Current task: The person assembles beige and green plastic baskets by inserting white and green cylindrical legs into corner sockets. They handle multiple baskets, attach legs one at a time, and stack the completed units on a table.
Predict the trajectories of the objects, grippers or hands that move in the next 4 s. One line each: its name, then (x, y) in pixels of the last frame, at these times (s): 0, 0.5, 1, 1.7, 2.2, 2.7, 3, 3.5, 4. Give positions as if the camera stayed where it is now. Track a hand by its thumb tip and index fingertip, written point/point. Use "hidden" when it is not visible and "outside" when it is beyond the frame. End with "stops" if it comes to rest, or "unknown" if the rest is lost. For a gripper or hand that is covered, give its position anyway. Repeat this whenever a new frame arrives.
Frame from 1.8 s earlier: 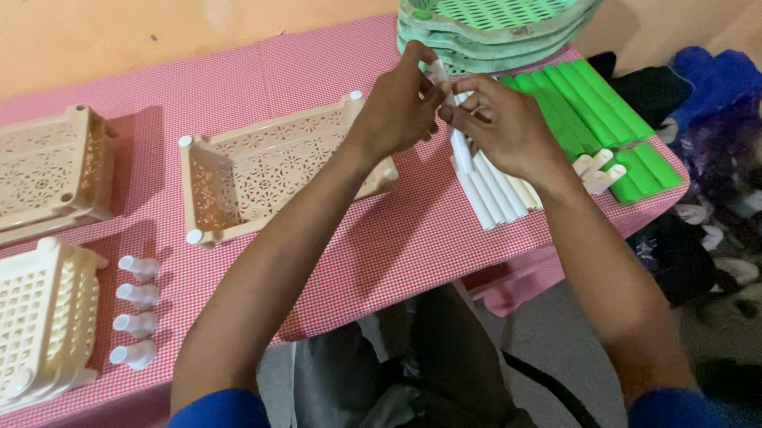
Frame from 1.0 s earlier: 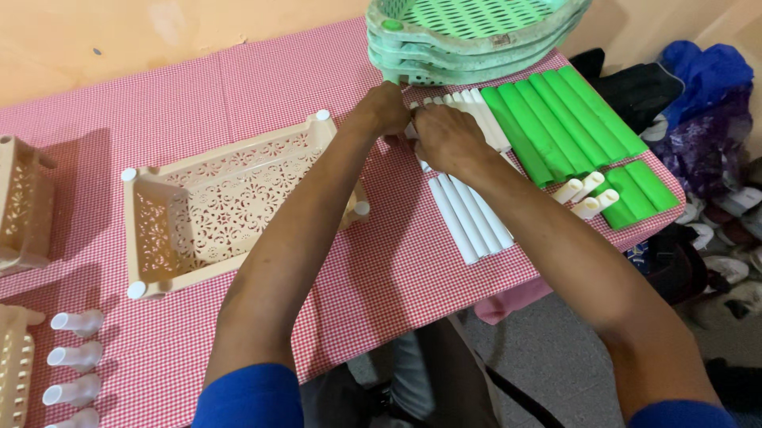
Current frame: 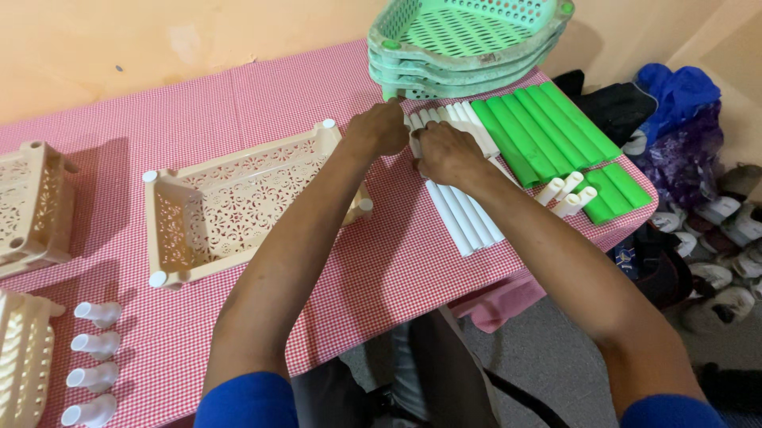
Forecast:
white plastic tube leg: (414, 141) (408, 149) (401, 157) stops
beige floral basket with white corner caps: (254, 204) (254, 204) (254, 204) (259, 223) (288, 280) (293, 272) (296, 268) (301, 262) (303, 261)
left hand: (400, 132)/(393, 115) (349, 156)/(322, 104) (226, 263)/(170, 218) (207, 305)/(167, 280) (214, 344)/(97, 336) (231, 335)/(102, 341) (252, 324)/(118, 337) (258, 315)/(161, 306) (259, 314)/(162, 307)
right hand: (417, 168)/(422, 144) (369, 185)/(375, 128) (273, 262)/(269, 201) (346, 252)/(344, 217) (373, 269)/(411, 212) (365, 280)/(409, 221) (356, 282)/(409, 221) (355, 279)/(401, 220) (360, 274)/(406, 219)

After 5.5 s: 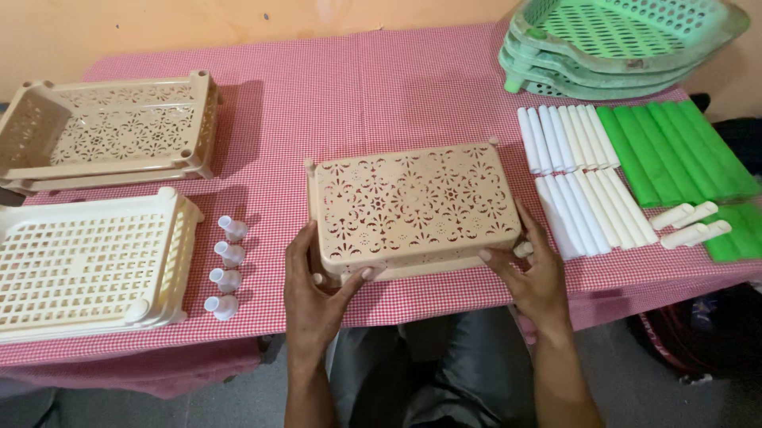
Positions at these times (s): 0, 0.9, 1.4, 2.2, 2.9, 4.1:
beige floral basket with white corner caps: (416, 207) (415, 205) (414, 205) (413, 209) (412, 208) (422, 148)
left hand: (369, 271)/(316, 218) (367, 265)/(318, 220) (364, 262)/(317, 216) (364, 259)/(316, 220) (356, 255)/(311, 220) (381, 280)/(301, 229)
right hand: (482, 254)/(514, 201) (479, 254)/(513, 204) (476, 250)/(510, 199) (472, 241)/(507, 191) (478, 238)/(509, 194) (551, 181)/(550, 166)

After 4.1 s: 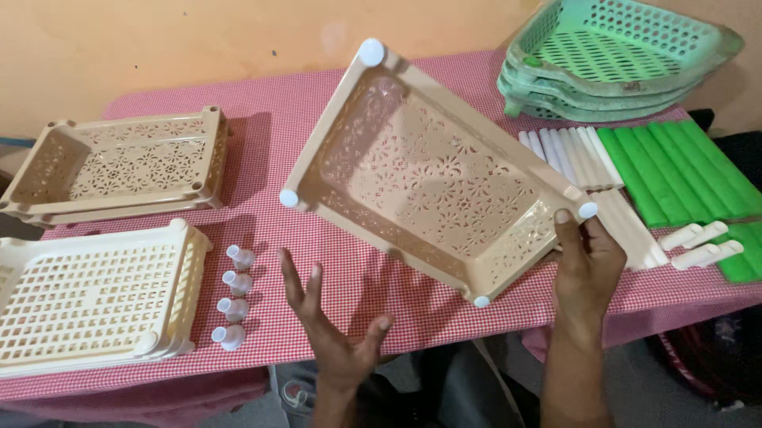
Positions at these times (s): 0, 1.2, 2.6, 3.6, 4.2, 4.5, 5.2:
beige floral basket with white corner caps: (431, 178) (443, 211) (421, 216) (406, 239) (418, 277) (396, 267) (417, 243)
left hand: (392, 314)/(312, 266) (392, 283)/(369, 235) (421, 285)/(385, 248) (450, 347)/(385, 289) (305, 307)/(307, 241) (370, 330)/(291, 260) (415, 305)/(340, 262)
right hand: (562, 211)/(561, 195) (471, 276)/(506, 221) (463, 285)/(499, 225) (443, 304)/(500, 275) (482, 278)/(525, 236) (472, 304)/(570, 243) (445, 292)/(502, 230)

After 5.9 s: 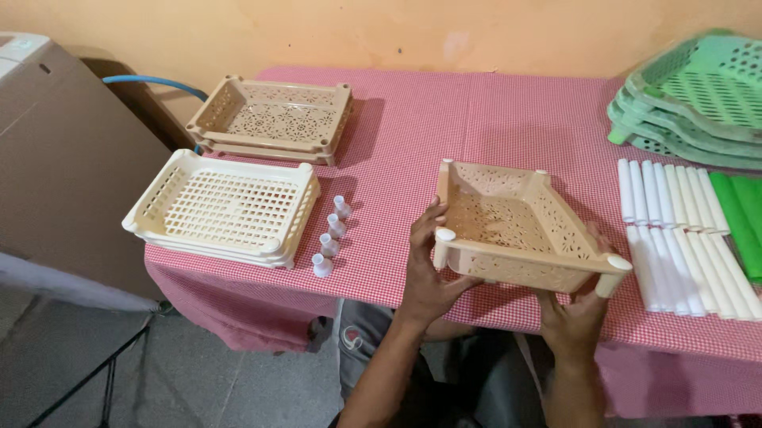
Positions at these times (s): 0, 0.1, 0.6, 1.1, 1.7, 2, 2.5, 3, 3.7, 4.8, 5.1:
beige floral basket with white corner caps: (517, 226) (517, 226) (523, 222) (525, 222) (512, 235) (513, 233) (512, 228) (509, 227) (507, 224) (510, 220) (499, 212)
left hand: (490, 276)/(445, 217) (492, 279)/(446, 218) (501, 274)/(463, 227) (523, 295)/(514, 258) (422, 249)/(391, 207) (431, 246)/(395, 208) (434, 248)/(394, 208) (435, 249)/(397, 210) (429, 247)/(388, 207) (418, 246)/(398, 222) (406, 239)/(375, 208)
right hand: (530, 277)/(599, 237) (533, 278)/(602, 238) (508, 302)/(576, 294) (541, 271)/(600, 260) (564, 275)/(639, 246) (567, 276)/(643, 238) (567, 269)/(644, 233) (559, 265)/(644, 229) (657, 328)/(639, 247) (632, 286)/(633, 247) (623, 280)/(621, 240)

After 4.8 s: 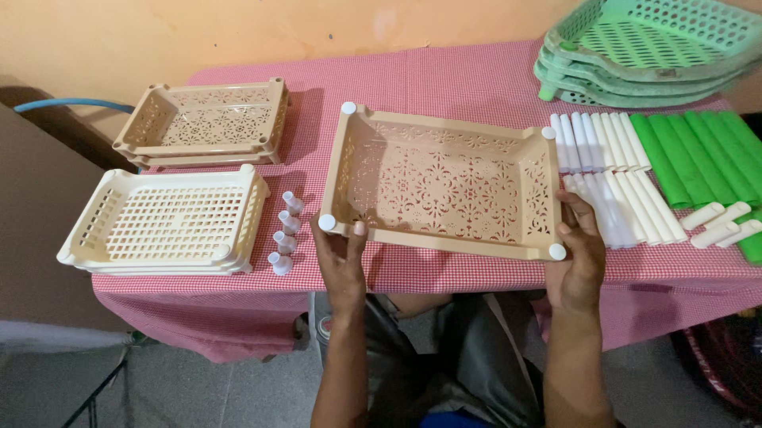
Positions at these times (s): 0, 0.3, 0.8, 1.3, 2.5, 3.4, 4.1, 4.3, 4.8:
beige floral basket with white corner caps: (445, 184) (433, 178) (431, 176) (457, 181) (457, 199) (450, 200) (463, 197) (466, 194) (460, 176)
left hand: (361, 224)/(341, 204) (348, 220)/(315, 195) (324, 227)/(318, 208) (333, 225)/(324, 208) (341, 274)/(330, 211) (354, 233)/(325, 190) (368, 224)/(348, 190) (364, 222)/(352, 188) (368, 202)/(326, 161)
right hand: (563, 227)/(560, 191) (554, 223)/(550, 186) (548, 207)/(554, 156) (549, 202)/(564, 175) (607, 269)/(586, 192) (558, 241)/(554, 184) (572, 225)/(570, 179) (577, 226)/(574, 179) (635, 216)/(578, 183)

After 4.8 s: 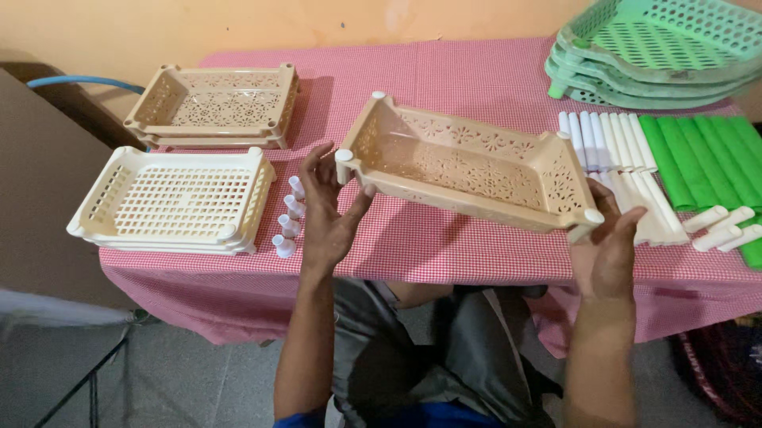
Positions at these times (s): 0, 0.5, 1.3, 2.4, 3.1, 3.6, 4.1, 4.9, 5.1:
beige floral basket with white corner caps: (467, 164) (396, 118) (228, 83) (228, 100) (231, 104) (231, 106) (227, 97) stops
left hand: (375, 186)/(335, 143) (320, 157)/(266, 95) (139, 111)/(86, 73) (150, 127)/(110, 98) (157, 132)/(119, 104) (164, 136)/(115, 106) (223, 129)/(165, 75) (473, 224)/(449, 193) (473, 229)/(449, 199)
right hand: (639, 211)/(583, 178) (505, 152)/(511, 116) (273, 69)/(294, 44) (264, 89)/(283, 62) (269, 88)/(285, 66) (274, 93)/(289, 69) (341, 120)/(346, 78) (513, 232)/(528, 208) (512, 234)/(531, 205)

